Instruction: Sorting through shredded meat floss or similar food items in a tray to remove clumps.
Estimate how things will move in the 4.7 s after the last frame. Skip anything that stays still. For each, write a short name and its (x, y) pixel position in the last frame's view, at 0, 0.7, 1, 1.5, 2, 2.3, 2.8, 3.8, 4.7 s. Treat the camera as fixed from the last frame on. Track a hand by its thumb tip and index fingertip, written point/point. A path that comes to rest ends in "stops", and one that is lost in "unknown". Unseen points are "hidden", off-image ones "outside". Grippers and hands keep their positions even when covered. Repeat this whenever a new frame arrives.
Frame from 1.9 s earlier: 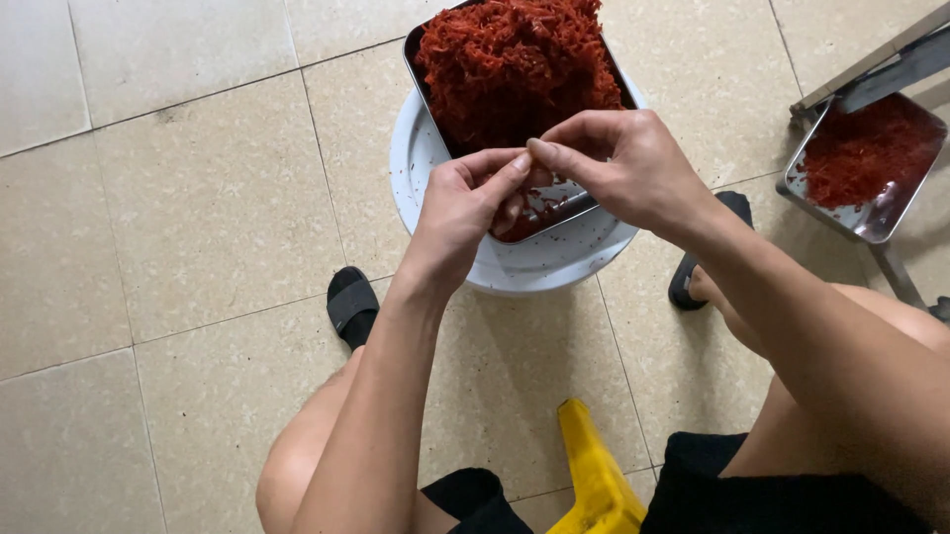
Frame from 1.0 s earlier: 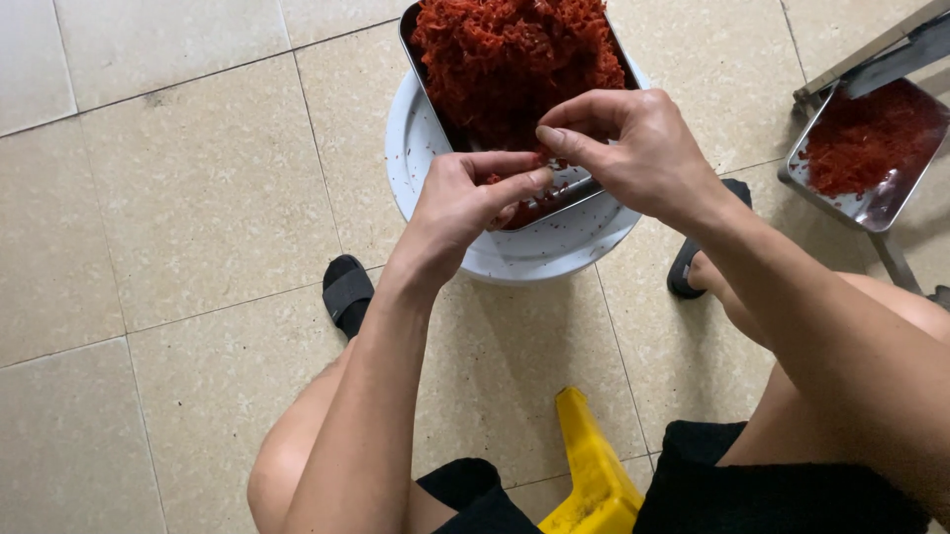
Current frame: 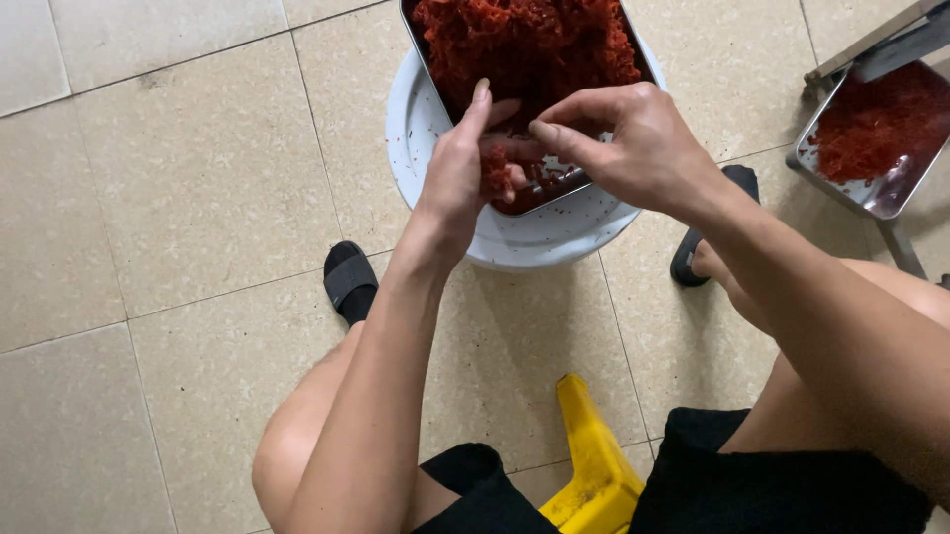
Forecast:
small clump of red meat floss: (496, 171) (511, 140) (506, 142) (516, 145) (531, 135) (520, 139) (515, 142) (504, 152) (506, 142)
left hand: (485, 92)/(516, 108) (506, 105)/(526, 114) (495, 103)/(526, 99) (514, 108)/(541, 127) (536, 135)/(548, 132) (531, 137)/(543, 134) (523, 141)/(528, 133) (536, 151)/(537, 138) (529, 147)/(527, 139)
right hand: (546, 142)/(542, 124) (563, 100)/(560, 104) (554, 119)/(550, 114) (553, 109)/(547, 107) (551, 106)/(551, 115) (551, 110)/(551, 105) (553, 133)/(557, 124) (543, 130)/(548, 120) (559, 107)/(555, 108)

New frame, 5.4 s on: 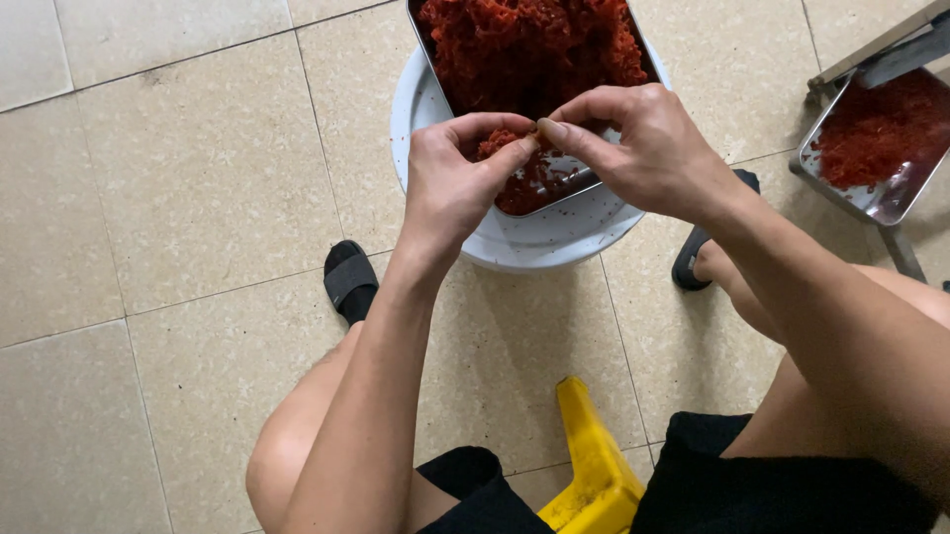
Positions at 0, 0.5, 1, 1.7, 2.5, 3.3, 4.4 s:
small clump of red meat floss: (502, 142) (494, 145) (515, 144) (511, 143) (517, 135) (529, 134) (529, 145)
left hand: (529, 144)/(530, 125) (525, 147)/(525, 131) (536, 138)/(537, 130) (527, 134)/(530, 130) (523, 129)/(528, 120) (528, 133)/(534, 128) (536, 137)/(547, 135)
right hand: (550, 138)/(551, 125) (566, 116)/(569, 109) (549, 125)/(553, 117) (559, 123)/(564, 112) (546, 137)/(549, 122) (550, 136)/(551, 115) (545, 127)/(550, 122)

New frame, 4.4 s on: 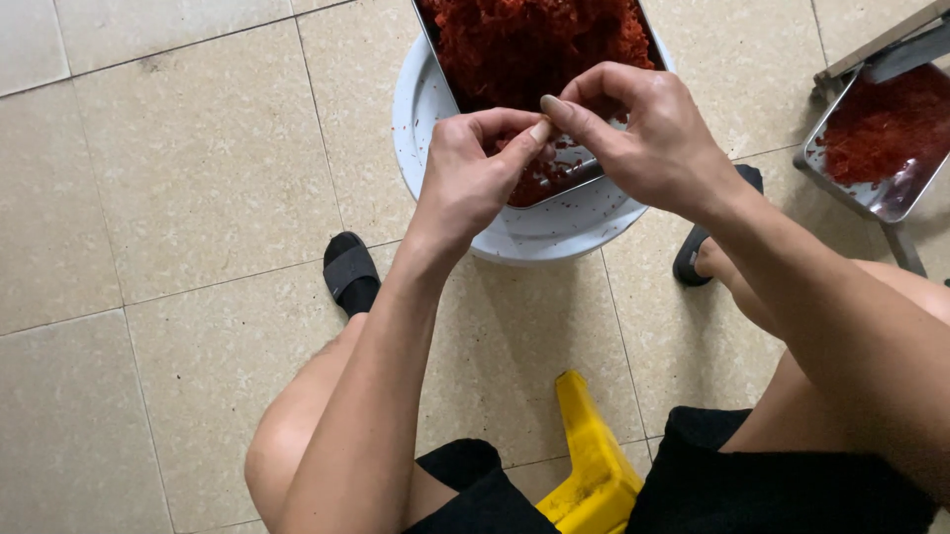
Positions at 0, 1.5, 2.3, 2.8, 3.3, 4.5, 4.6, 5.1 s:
small clump of red meat floss: (534, 133) (515, 157) (523, 154) (524, 132) (536, 122) (541, 120) (541, 119) (549, 120)
left hand: (542, 125)/(553, 124) (505, 152)/(507, 148) (511, 154)/(515, 148) (526, 136)/(531, 123) (529, 126)/(531, 113) (542, 125)/(550, 111) (540, 124)/(550, 112) (531, 123)/(552, 116)
right hand: (551, 115)/(557, 110) (544, 171)/(544, 151) (553, 153)/(543, 129) (558, 119)/(543, 93) (559, 117)/(544, 82) (551, 109)/(558, 99) (547, 111)/(562, 97) (555, 103)/(553, 99)

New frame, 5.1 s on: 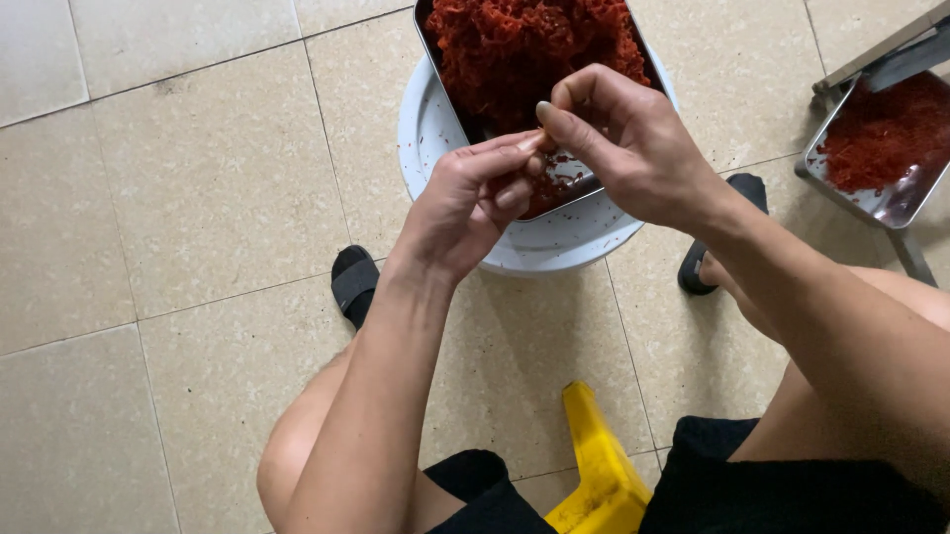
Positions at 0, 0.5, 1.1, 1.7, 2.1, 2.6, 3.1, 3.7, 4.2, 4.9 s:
small clump of red meat floss: (545, 141) (546, 122) (545, 134) (532, 138) (535, 122) (534, 124) (497, 188) (510, 156) (507, 138) (516, 134)
left hand: (527, 144)/(548, 137) (525, 130)/(542, 121) (548, 149)/(546, 132) (538, 143)/(538, 128) (535, 132)/(540, 120) (527, 130)/(528, 127) (489, 188)/(497, 187) (501, 158)/(510, 159) (501, 145)/(503, 146) (506, 141)/(507, 140)
right hand: (550, 125)/(548, 121) (577, 95)/(556, 103) (561, 112)/(547, 122) (549, 128)/(545, 122) (549, 127)/(540, 133) (545, 113)/(544, 126) (510, 173)/(510, 167) (519, 141)/(522, 153) (521, 129)/(530, 136) (539, 124)/(531, 151)

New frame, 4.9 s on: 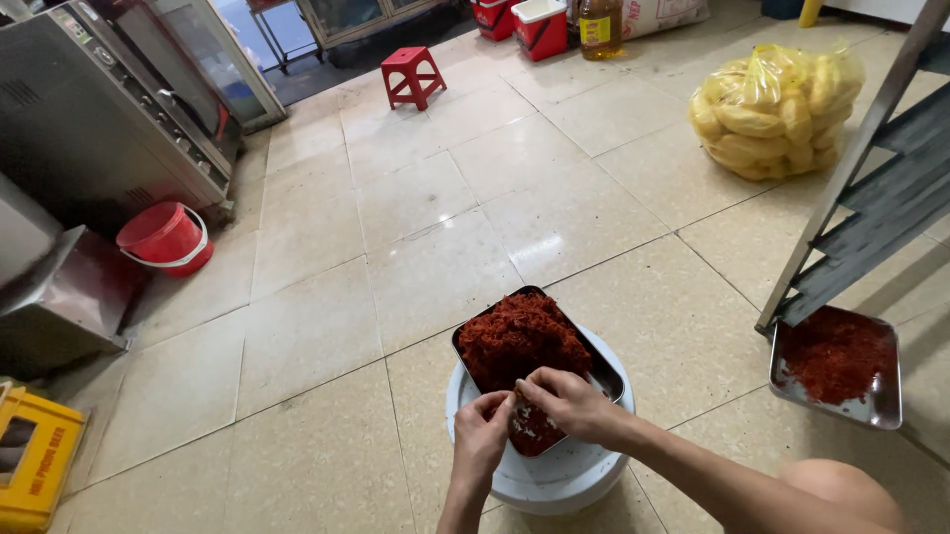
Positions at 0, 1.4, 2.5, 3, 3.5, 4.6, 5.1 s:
small clump of red meat floss: (515, 392) (521, 381) (525, 376) (521, 383) (530, 380) (519, 365) (521, 361)
left hand: (510, 396)/(514, 396) (517, 384)/(524, 385) (523, 378)/(530, 375) (515, 381)/(521, 380) (524, 381)/(535, 380) (514, 370)/(525, 364) (515, 368)/(524, 366)
right hand: (524, 384)/(525, 401) (528, 377)/(526, 383) (529, 373)/(534, 374) (535, 366)/(539, 369) (530, 374)/(524, 358) (525, 361)/(525, 360) (529, 360)/(524, 361)

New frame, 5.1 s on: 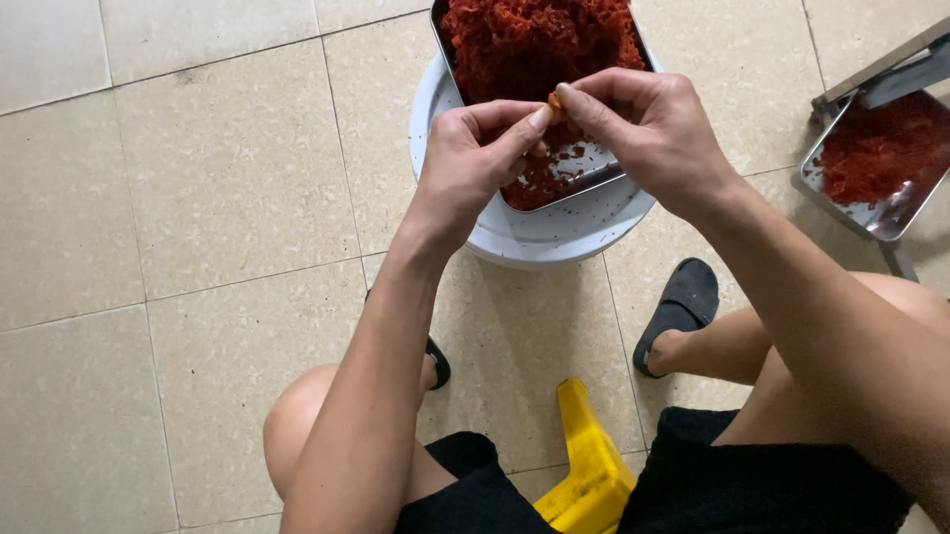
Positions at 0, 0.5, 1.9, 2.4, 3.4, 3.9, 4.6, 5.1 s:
small clump of red meat floss: (554, 101) (549, 110) (546, 91) (551, 106) (545, 124) (531, 157) (541, 163) (516, 137)
left hand: (543, 113)/(554, 112) (541, 120)/(547, 108) (531, 105)/(552, 97) (547, 114)/(553, 102) (537, 122)/(548, 115) (515, 150)/(515, 157) (528, 160)/(527, 158) (507, 134)/(508, 131)
right hand: (572, 102)/(557, 103) (564, 111)/(561, 101) (559, 105)/(552, 90) (566, 102)/(561, 95) (573, 92)/(565, 95) (563, 179)/(543, 169) (566, 168)/(560, 149) (568, 165)/(534, 144)

